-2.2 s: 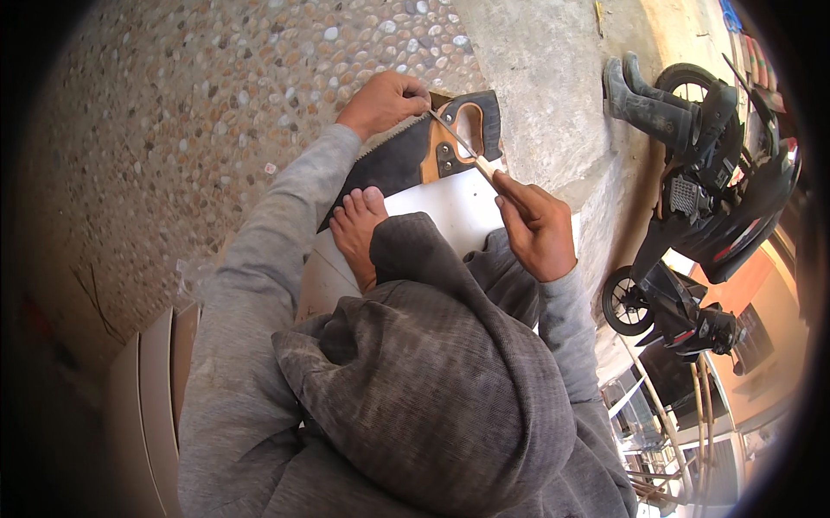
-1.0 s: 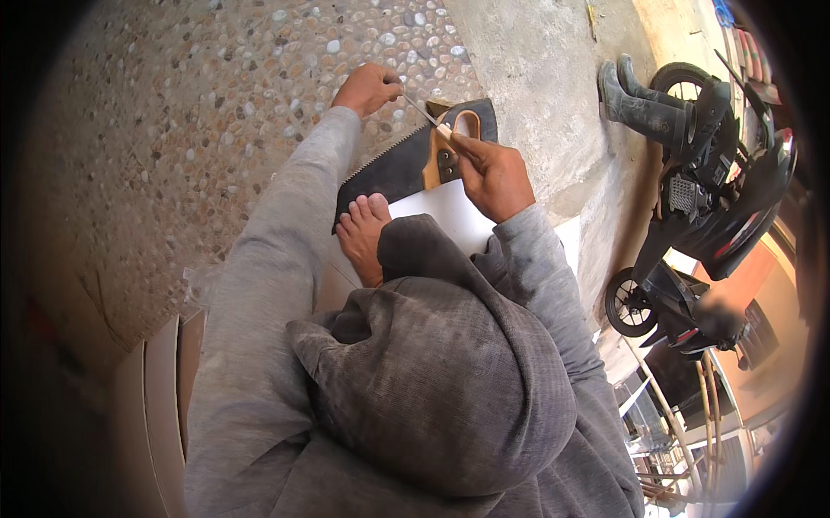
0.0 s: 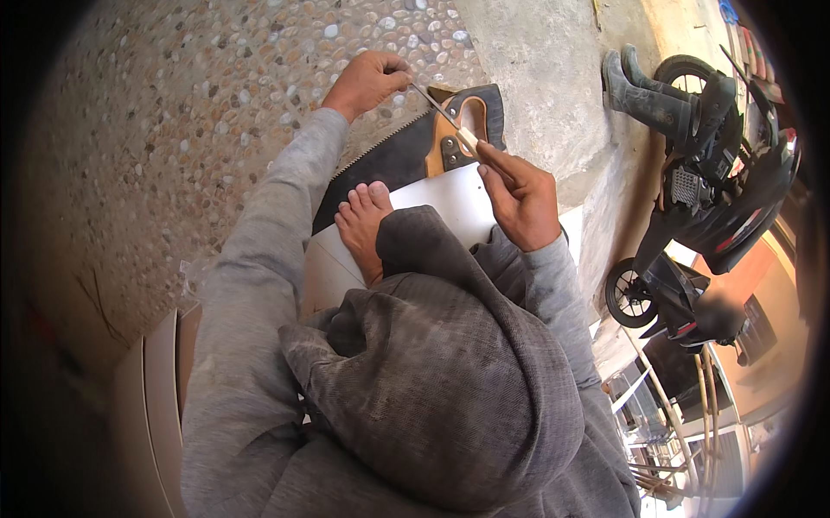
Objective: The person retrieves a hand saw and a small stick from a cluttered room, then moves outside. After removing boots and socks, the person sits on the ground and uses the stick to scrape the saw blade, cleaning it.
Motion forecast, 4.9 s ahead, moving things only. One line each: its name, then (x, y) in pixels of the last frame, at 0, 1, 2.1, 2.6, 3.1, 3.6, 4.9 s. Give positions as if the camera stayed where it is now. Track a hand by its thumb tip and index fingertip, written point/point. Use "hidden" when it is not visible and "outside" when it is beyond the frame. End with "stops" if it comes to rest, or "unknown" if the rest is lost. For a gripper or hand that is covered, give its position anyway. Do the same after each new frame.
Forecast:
thin metal file with wooden stick handle: (460, 131) (475, 150) (487, 158) (485, 161) (481, 156) (475, 162) (462, 129)
left hand: (406, 79)/(405, 80) (424, 88)/(425, 95) (415, 76)/(422, 88) (417, 80)/(427, 91) (417, 80)/(425, 90) (413, 87)/(419, 93) (403, 79)/(404, 81)
right hand: (482, 170)/(481, 149) (500, 190)/(500, 167) (514, 204)/(514, 181) (514, 206)/(513, 184) (506, 201)/(505, 177) (503, 207)/(502, 180) (490, 168)/(487, 145)

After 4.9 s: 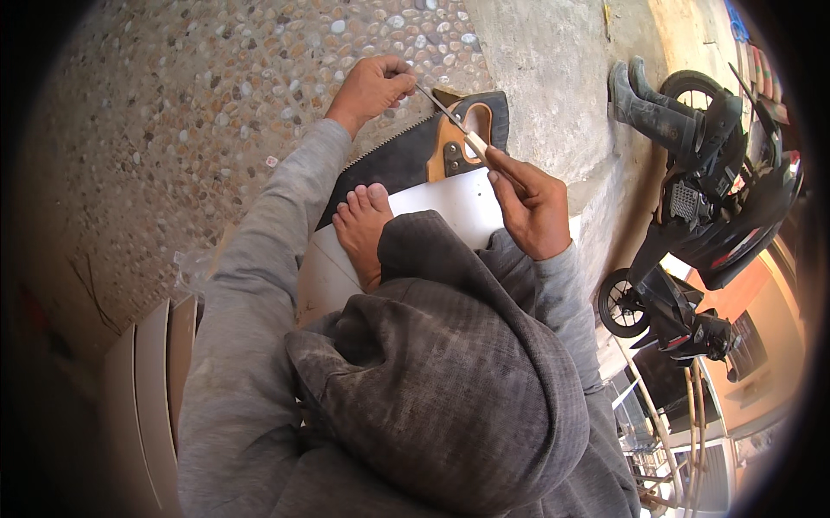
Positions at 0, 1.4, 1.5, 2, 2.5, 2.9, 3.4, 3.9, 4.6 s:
thin metal file with wooden stick handle: (468, 135) (463, 138) (443, 121) (475, 157) (459, 126) (477, 164) (470, 142) (445, 124) (480, 167)
left hand: (412, 79)/(412, 81) (412, 87)/(406, 88) (399, 78)/(394, 79) (424, 99)/(422, 98) (406, 77)/(405, 77) (427, 101)/(425, 99) (417, 82)/(416, 82) (403, 78)/(401, 76) (429, 100)/(428, 98)
right hand: (495, 177)/(494, 153) (485, 179)/(482, 158) (473, 161)/(470, 141) (501, 201)/(500, 175) (483, 168)/(481, 146) (501, 206)/(498, 183) (492, 185)/(492, 162) (471, 165)/(468, 145) (500, 204)/(498, 182)

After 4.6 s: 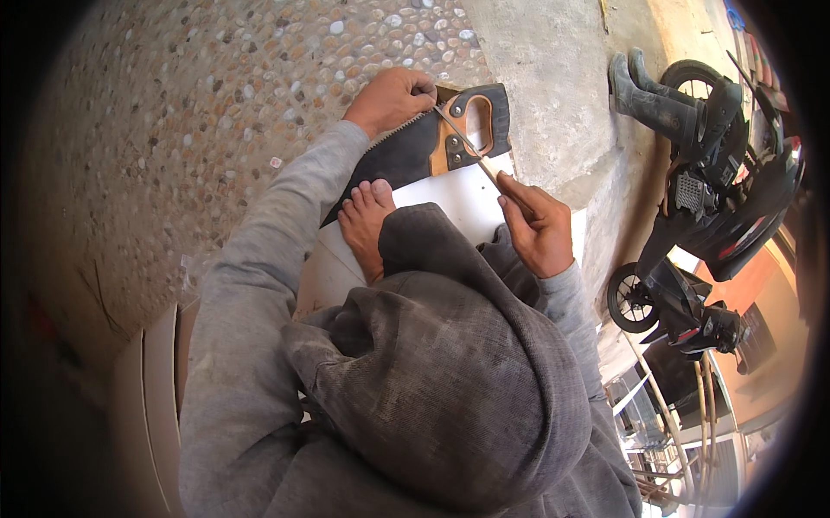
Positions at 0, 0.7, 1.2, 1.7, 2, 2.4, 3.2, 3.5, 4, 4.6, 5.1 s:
thin metal file with wooden stick handle: (481, 159) (477, 149) (463, 118) (463, 131) (463, 132) (476, 147) (471, 159) (440, 116) (477, 165) (470, 144) (439, 119)
left hand: (427, 96)/(427, 94) (424, 97)/(423, 95) (406, 76)/(404, 75) (415, 87)/(413, 86) (409, 76)/(411, 80) (425, 85)/(426, 88) (419, 99)/(420, 99) (390, 73)/(390, 73) (422, 102)/(420, 102) (415, 90)/(414, 90) (396, 75)/(390, 78)
right hand: (502, 195)/(499, 173) (507, 191)/(504, 170) (487, 158)/(484, 137) (485, 173)/(482, 152) (485, 174)/(486, 153) (499, 189)/(500, 167) (494, 198)/(491, 175) (466, 156)/(463, 135) (499, 204)/(497, 180) (496, 185)/(493, 164) (467, 156)/(462, 136)

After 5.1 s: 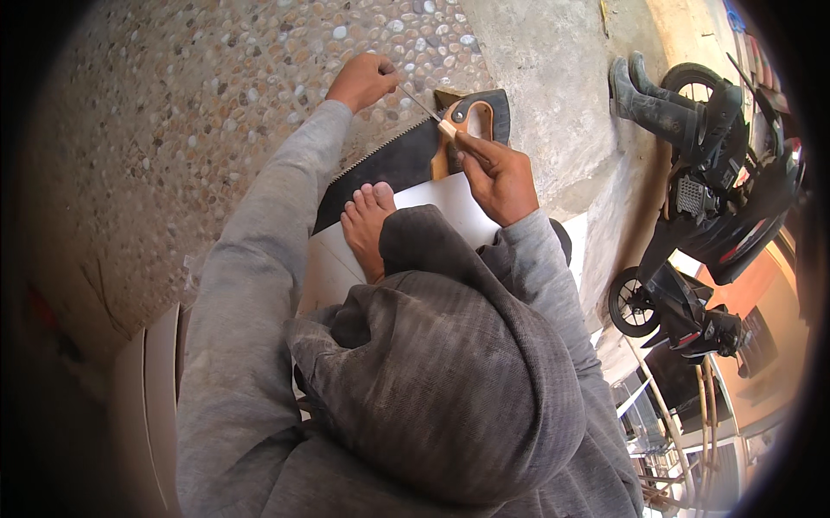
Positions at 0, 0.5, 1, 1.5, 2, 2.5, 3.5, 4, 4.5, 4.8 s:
thin metal file with wooden stick handle: (442, 123) (479, 167) (469, 152) (437, 120) (474, 165) (466, 141) (475, 168) (469, 148) (453, 132) (467, 136)
left hand: (400, 79)/(394, 82) (426, 105)/(422, 105) (419, 93)/(416, 95) (392, 75)/(387, 74) (427, 106)/(423, 102) (415, 86)/(412, 86) (428, 105)/(423, 101) (418, 87)/(415, 84) (412, 86)/(407, 84) (415, 80)/(413, 80)
right hand: (468, 160)/(464, 140) (499, 206)/(496, 182) (488, 193)/(489, 170) (462, 156)/(458, 136) (497, 205)/(496, 184) (487, 181)/(486, 160) (494, 208)/(495, 187) (487, 187)/(488, 166) (474, 177)/(471, 156) (484, 179)/(485, 160)

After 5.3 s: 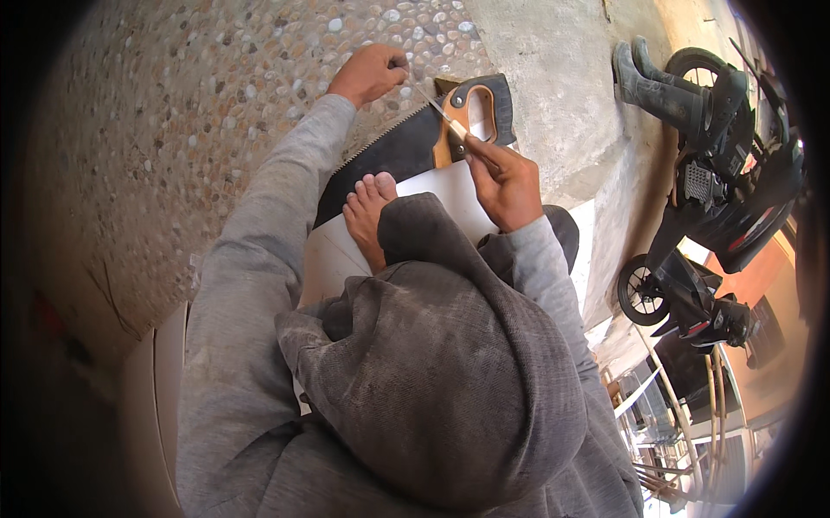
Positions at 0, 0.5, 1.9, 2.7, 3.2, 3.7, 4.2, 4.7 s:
thin metal file with wooden stick handle: (453, 123) (466, 144) (478, 162) (442, 122) (469, 139) (440, 119) (470, 151) (450, 121)
left hand: (408, 77)/(405, 75) (413, 87)/(412, 87) (417, 90)/(424, 88) (396, 76)/(394, 81) (414, 83)/(413, 84) (395, 80)/(393, 79) (414, 95)/(413, 95) (392, 72)/(391, 74)
right hand: (476, 163)/(475, 144) (488, 184)/(488, 162) (499, 206)/(500, 185) (467, 157)/(462, 138) (494, 179)/(492, 160) (467, 159)/(464, 141) (493, 191)/(492, 171) (474, 157)/(472, 138)

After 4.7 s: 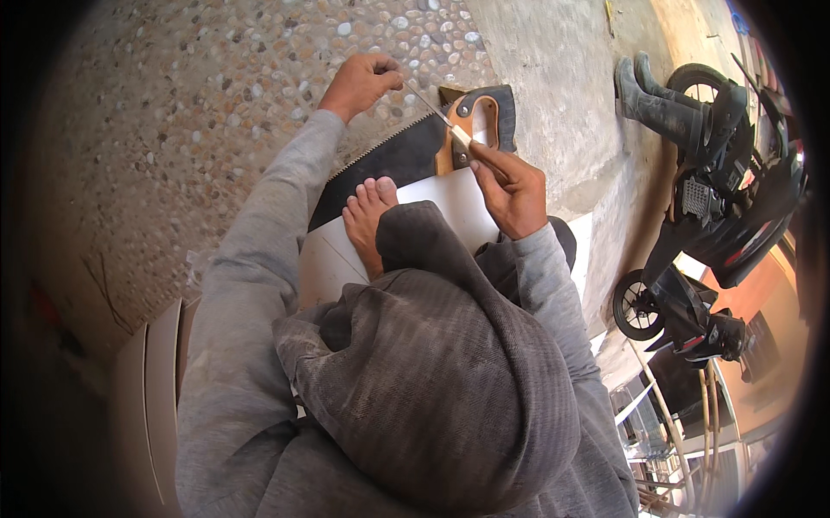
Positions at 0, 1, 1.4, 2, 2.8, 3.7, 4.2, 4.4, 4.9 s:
thin metal file with wooden stick handle: (454, 128) (471, 158) (446, 124) (477, 164) (457, 137) (438, 117) (467, 144) (436, 112) (511, 81)
left hand: (398, 77)/(398, 79) (420, 100)/(418, 98) (395, 78)/(394, 77) (422, 101)/(419, 98) (410, 91)/(407, 87) (391, 75)/(388, 72) (413, 89)/(410, 87) (383, 69)/(380, 65) (400, 136)/(390, 128)
right hand: (476, 164)/(475, 146) (494, 198)/(494, 177) (470, 163)/(469, 144) (493, 197)/(492, 178) (480, 179)/(477, 160) (463, 153)/(461, 136) (486, 180)/(485, 159) (460, 148)/(465, 125) (502, 128)/(521, 113)

